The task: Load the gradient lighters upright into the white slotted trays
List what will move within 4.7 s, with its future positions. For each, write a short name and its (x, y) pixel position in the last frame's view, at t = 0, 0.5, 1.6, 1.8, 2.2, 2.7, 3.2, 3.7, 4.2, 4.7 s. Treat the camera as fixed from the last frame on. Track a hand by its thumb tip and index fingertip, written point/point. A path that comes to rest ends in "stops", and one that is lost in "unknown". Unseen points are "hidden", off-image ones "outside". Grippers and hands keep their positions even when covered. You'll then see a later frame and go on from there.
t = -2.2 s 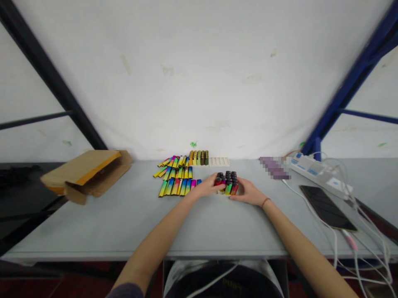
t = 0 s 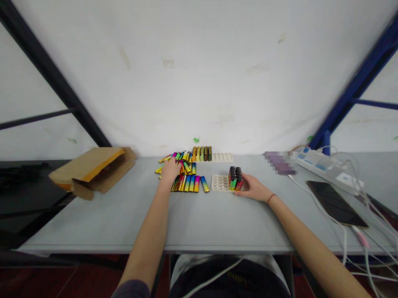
bunch of gradient lighters: (233, 178) (233, 178) (229, 176) (229, 175) (229, 175) (176, 160) (177, 153) (177, 153) (177, 156) (174, 161)
left hand: (180, 163)/(176, 160) (183, 163)/(183, 160) (234, 187)/(234, 176) (235, 182)/(231, 176) (234, 181)/(231, 177) (183, 164)/(180, 167) (180, 156)/(174, 154) (182, 153)/(176, 151) (179, 154)/(177, 155) (229, 171)/(223, 161)

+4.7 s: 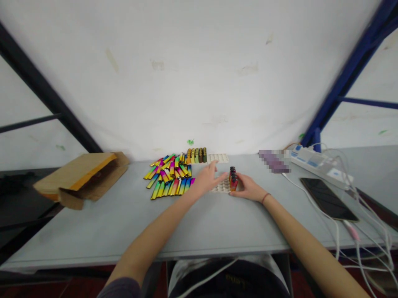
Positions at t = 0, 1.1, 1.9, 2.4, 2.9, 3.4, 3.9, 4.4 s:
bunch of gradient lighters: (234, 182) (233, 176) (180, 150) (175, 147) (174, 153) (172, 160) hidden hidden
left hand: (224, 172)/(218, 162) (236, 176)/(230, 179) (187, 150)/(184, 161) (180, 149)/(172, 151) (179, 154)/(171, 154) (176, 156)/(176, 156) (183, 157)/(182, 153) (233, 178)/(236, 170)

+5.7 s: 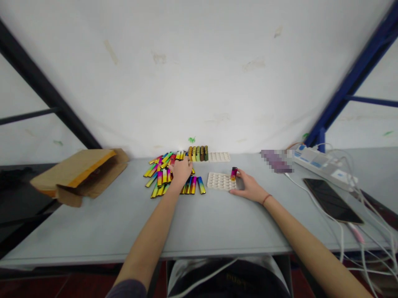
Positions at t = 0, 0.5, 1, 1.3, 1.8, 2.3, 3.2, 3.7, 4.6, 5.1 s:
white slotted tray: (221, 181) (221, 181) (221, 181) (226, 183) (222, 181) (222, 181) (223, 179) (245, 165) (240, 156) (240, 156)
gradient lighter: (187, 162) (188, 165) (190, 167) (191, 169) hidden hidden hidden hidden hidden hidden
pink-gold gradient lighter: (234, 173) (234, 173) (234, 173) (234, 172) (207, 163) (202, 167) stops
left hand: (191, 162)/(190, 160) (189, 163)/(190, 164) (201, 165)/(202, 163) (235, 177)/(234, 171) (209, 162)/(208, 167) (202, 167)/(201, 171) (202, 172)/(204, 172) (212, 184)/(210, 182) (228, 196)/(228, 185) (226, 195)/(224, 184)
right hand: (231, 191)/(233, 170) (231, 191)/(233, 170) (231, 191)/(233, 170) (231, 191)/(233, 169) (230, 191)/(233, 169) (230, 191)/(232, 169) (232, 188)/(230, 177) (252, 172)/(252, 165) (229, 177)/(231, 169) (227, 181)/(227, 174)

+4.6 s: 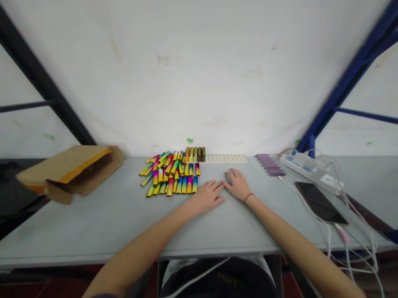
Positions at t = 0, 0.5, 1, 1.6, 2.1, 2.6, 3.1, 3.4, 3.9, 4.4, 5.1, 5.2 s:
white slotted tray: (236, 158) (236, 158) (236, 158) (235, 159) (238, 177) (236, 176) (237, 177) (239, 181) stops
pink-gold gradient lighter: (197, 169) (197, 169) (197, 169) (197, 169) (197, 169) (198, 166) (208, 166) (214, 171) (212, 176) stops
left hand: (224, 198)/(224, 187) (222, 197)/(220, 186) (221, 197)/(220, 186) (222, 198)/(220, 186) (212, 185)/(211, 186) (200, 165)/(195, 168) (208, 168)/(209, 171) (215, 167)/(217, 170) (209, 164)/(215, 176) (209, 168)/(213, 177) stops
right hand: (225, 179)/(227, 171) (223, 183)/(223, 176) (224, 184)/(223, 177) (236, 168)/(239, 161) (241, 184)/(242, 183) (233, 177)/(236, 172) (234, 178)/(236, 172) stops

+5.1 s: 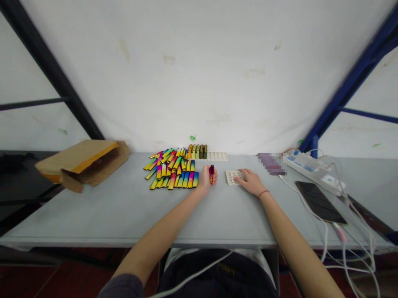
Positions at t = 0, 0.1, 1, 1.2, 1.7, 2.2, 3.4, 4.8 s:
pink-gold gradient lighter: (211, 174) (212, 174) (217, 175) (217, 175) (216, 174) (222, 177) (251, 168) (239, 169)
blue-gold gradient lighter: (195, 180) (195, 180) (195, 180) (195, 180) (195, 180) (195, 180) (195, 180) (207, 168)
left hand: (210, 164)/(213, 172) (211, 165)/(213, 172) (216, 162)/(220, 172) (214, 163)/(220, 171) (215, 164)/(219, 172) (219, 165)/(225, 175) (234, 192)/(237, 184) (212, 171)/(210, 172)
right hand: (236, 178)/(237, 172) (236, 178)/(236, 171) (236, 178)/(237, 171) (236, 177)/(237, 172) (236, 178)/(237, 171) (223, 178)/(222, 169) (248, 166)/(248, 165) (241, 188)/(242, 174)

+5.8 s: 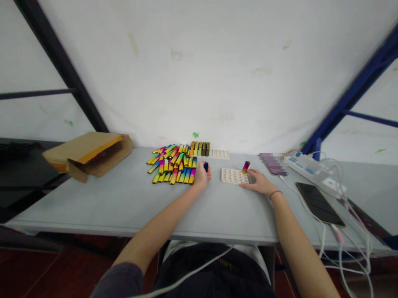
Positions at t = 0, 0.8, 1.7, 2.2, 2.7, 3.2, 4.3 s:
white slotted tray: (234, 176) (227, 177) (231, 179) (231, 179) (231, 179) (225, 177) (226, 177)
blue-gold gradient lighter: (206, 168) (209, 166) (231, 169) (236, 171) stops
blue-gold gradient lighter: (195, 162) (195, 162) (195, 162) (195, 162) (195, 162) (194, 163) (210, 159)
left hand: (204, 161)/(206, 170) (209, 158)/(212, 166) (234, 172)/(237, 166) (233, 173)/(238, 164) (230, 176)/(239, 166) (197, 160)/(196, 157) (209, 161)/(210, 155)
right hand: (240, 186)/(243, 173) (232, 186)/(234, 172) stops

